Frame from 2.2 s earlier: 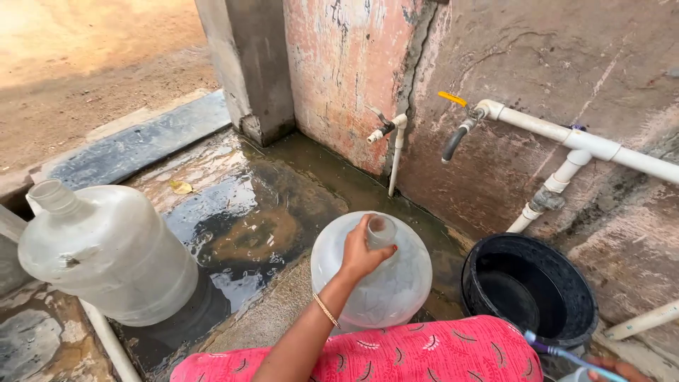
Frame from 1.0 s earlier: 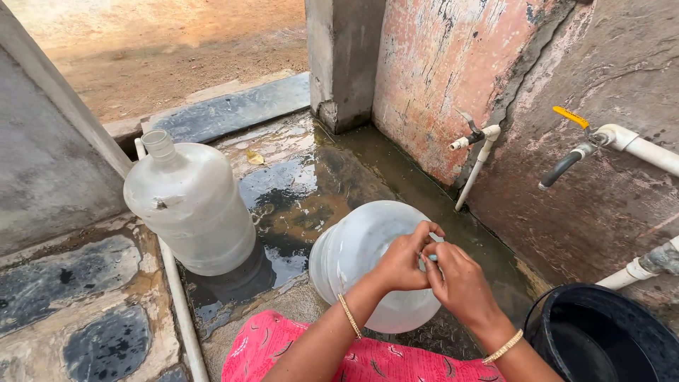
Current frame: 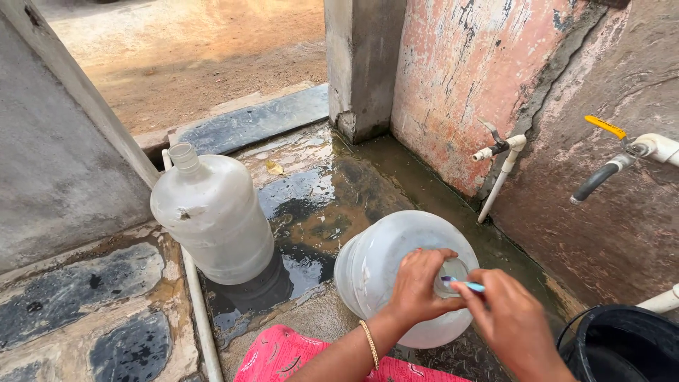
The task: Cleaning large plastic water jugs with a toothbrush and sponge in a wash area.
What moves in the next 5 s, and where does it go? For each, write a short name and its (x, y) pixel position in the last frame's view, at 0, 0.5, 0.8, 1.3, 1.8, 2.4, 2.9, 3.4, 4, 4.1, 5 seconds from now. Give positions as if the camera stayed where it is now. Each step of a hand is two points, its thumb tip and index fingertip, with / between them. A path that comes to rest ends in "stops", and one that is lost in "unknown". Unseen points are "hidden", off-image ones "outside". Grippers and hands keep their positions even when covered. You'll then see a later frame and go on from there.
large translucent plastic water jug: (407, 278) (421, 281) (418, 281) (416, 281) (415, 271) (420, 273) (415, 275) (408, 271) (417, 272) (418, 275) (407, 275)
blue and purple toothbrush: (463, 283) (455, 283) (471, 299) (458, 287) (459, 277) (461, 282) (466, 284) (446, 277) (440, 277) (441, 274) (433, 276)
left hand: (463, 296)/(455, 257) (464, 316)/(473, 265) (472, 307)/(471, 276) (459, 302)/(458, 279) (454, 307)/(453, 280) (460, 296)/(463, 268) (467, 297)/(467, 264) (463, 286)/(452, 245) (431, 297)/(442, 259) (436, 297)/(442, 259) (444, 292)/(440, 271)
right hand: (469, 287)/(484, 281) (444, 287)/(457, 286) (459, 288)/(479, 294) (445, 285)/(445, 282) (466, 267)/(449, 273) (467, 273)/(459, 278) (484, 276)/(475, 281) (450, 268)/(448, 269) (432, 275)/(435, 277) (432, 274)/(434, 276) (436, 278)/(435, 284)

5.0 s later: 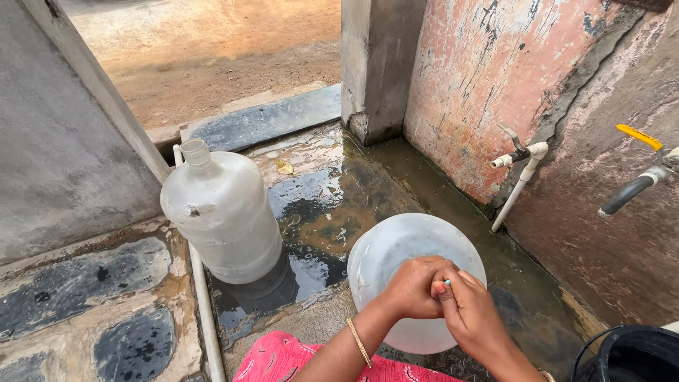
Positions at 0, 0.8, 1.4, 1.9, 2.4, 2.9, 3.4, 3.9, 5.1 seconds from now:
large translucent plastic water jug: (417, 281) (418, 283) (420, 285) (425, 278) (425, 280) (404, 281) (413, 295) (419, 294) (422, 285)
blue and purple toothbrush: (446, 283) (449, 303) (446, 296) (482, 290) (472, 281) (440, 283) (440, 284) (455, 308) (453, 288)
left hand: (455, 300)/(452, 279) (451, 311)/(451, 282) (449, 313)/(447, 291) (467, 302)/(465, 280) (471, 306)/(467, 281) (451, 295)/(444, 262) (453, 293)/(449, 264) (463, 307)/(457, 288) (465, 306)/(462, 284)
right hand: (448, 286)/(447, 292) (449, 305)/(448, 307) (445, 292)/(448, 299) (496, 274)/(476, 283) (488, 263)/(473, 272) (434, 279)/(435, 277) (436, 282)/(437, 282) (452, 293)/(449, 299) (454, 288)/(457, 296)

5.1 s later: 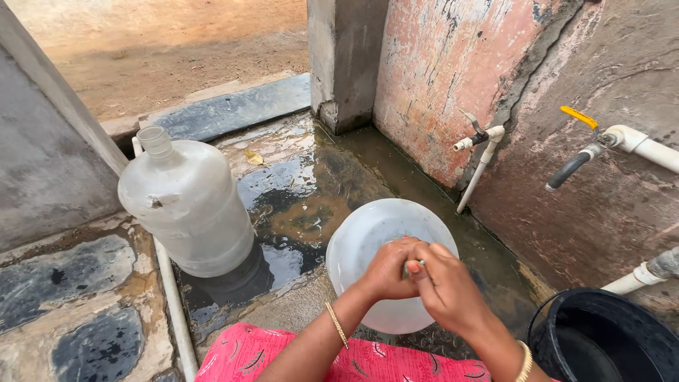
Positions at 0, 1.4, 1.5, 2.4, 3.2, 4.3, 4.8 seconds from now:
blue and purple toothbrush: (419, 264) (420, 266) (415, 271) (425, 279) hidden hidden hidden
left hand: (433, 282)/(429, 261) (422, 279)/(419, 251) (418, 286)/(417, 247) (428, 287)/(423, 262) (423, 296)/(426, 271) (426, 298)/(430, 271) (426, 303)/(432, 272)
right hand: (419, 264)/(424, 272) (423, 255)/(419, 263) (414, 256)/(414, 268) (422, 265)/(421, 281) (413, 279)/(413, 298) (410, 277)/(405, 284) (421, 283)/(430, 306)

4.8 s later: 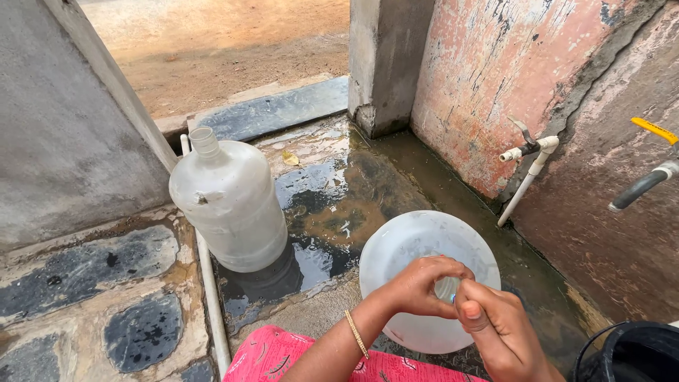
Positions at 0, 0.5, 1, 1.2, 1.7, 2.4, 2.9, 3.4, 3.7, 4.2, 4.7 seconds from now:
large translucent plastic water jug: (430, 281) (425, 278) (416, 275) (418, 281) (429, 288) (431, 290) (432, 291) (429, 290) (432, 287) (424, 283) (416, 283)
blue and purple toothbrush: hidden hidden hidden hidden hidden hidden (472, 306) hidden hidden hidden (448, 300)
left hand: (460, 312)/(468, 281) (459, 302)/(463, 271) (463, 288)/(458, 260) (464, 289)/(459, 250) (466, 315)/(471, 286) (461, 321)/(470, 297) (460, 326)/(478, 299) (468, 318)/(477, 290) (464, 311)/(473, 284) (454, 309)/(462, 274) (452, 310)/(457, 272)
right hand: (459, 292)/(466, 316) (456, 284)/(450, 304) (451, 272)/(448, 294) (450, 272)/(445, 292) (465, 293)/(473, 315) (464, 300)/(472, 321) (484, 310)/(495, 332) (450, 291)/(445, 302) (453, 281)/(452, 300) (455, 284)/(451, 305) (465, 293)/(462, 316)

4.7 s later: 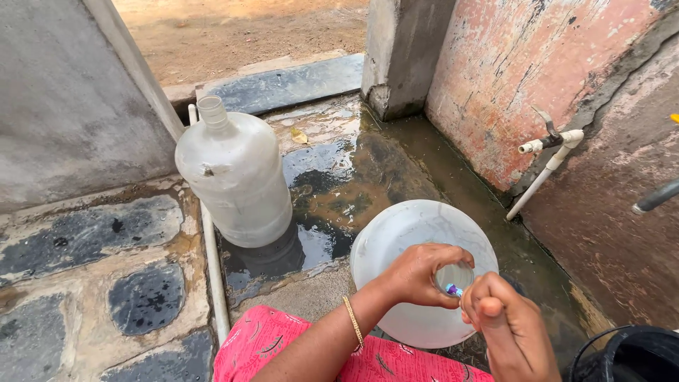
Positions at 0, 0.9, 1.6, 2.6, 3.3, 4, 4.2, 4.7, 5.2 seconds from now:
large translucent plastic water jug: (424, 273) (429, 276) (439, 269) (441, 274) (444, 276) (437, 280) (432, 278) (428, 282) (420, 263)
left hand: (460, 302)/(469, 265) (467, 302)/(466, 275) (477, 292)/(476, 246) (477, 297)/(484, 268) (478, 299)/(481, 275) (481, 317)/(479, 289) (479, 317)/(485, 270) (486, 317)/(479, 259) (476, 284)/(472, 246)
right hand: (481, 289)/(473, 311) (470, 264)/(460, 286) (476, 252)/(460, 271) (473, 284)/(480, 304) (481, 281)/(462, 305) (500, 280)/(482, 307) (503, 295)/(486, 322) (503, 280)/(483, 304) (494, 257)/(475, 279)

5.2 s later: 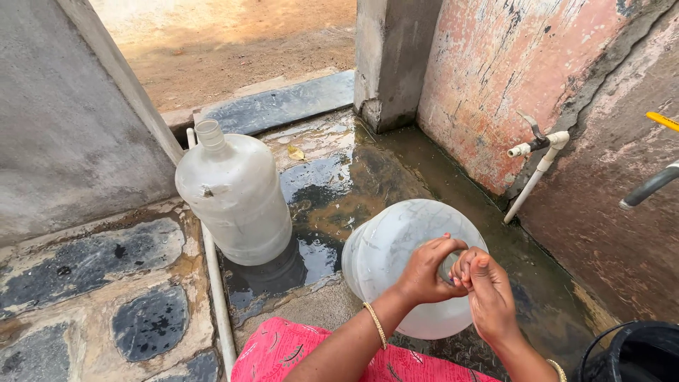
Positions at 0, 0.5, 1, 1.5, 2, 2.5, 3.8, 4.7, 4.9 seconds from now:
blue and purple toothbrush: hidden hidden (466, 291) (462, 293) (458, 294) hidden hidden (447, 296) (452, 302)
left hand: (471, 287)/(464, 250) (459, 308)/(462, 283) (460, 305)/(457, 279) (462, 307)/(463, 286) (462, 309)/(468, 280) (466, 314)/(470, 283) (476, 306)/(477, 256) (459, 311)/(456, 282) (458, 313)/(450, 287)
right hand: (485, 258)/(468, 281) (464, 280)/(446, 289) (476, 290)/(449, 297) (458, 279)/(450, 303) (489, 289)/(474, 313) (465, 294)/(466, 315) (474, 282)/(460, 300) (486, 290)/(471, 310) (479, 293)/(468, 317)

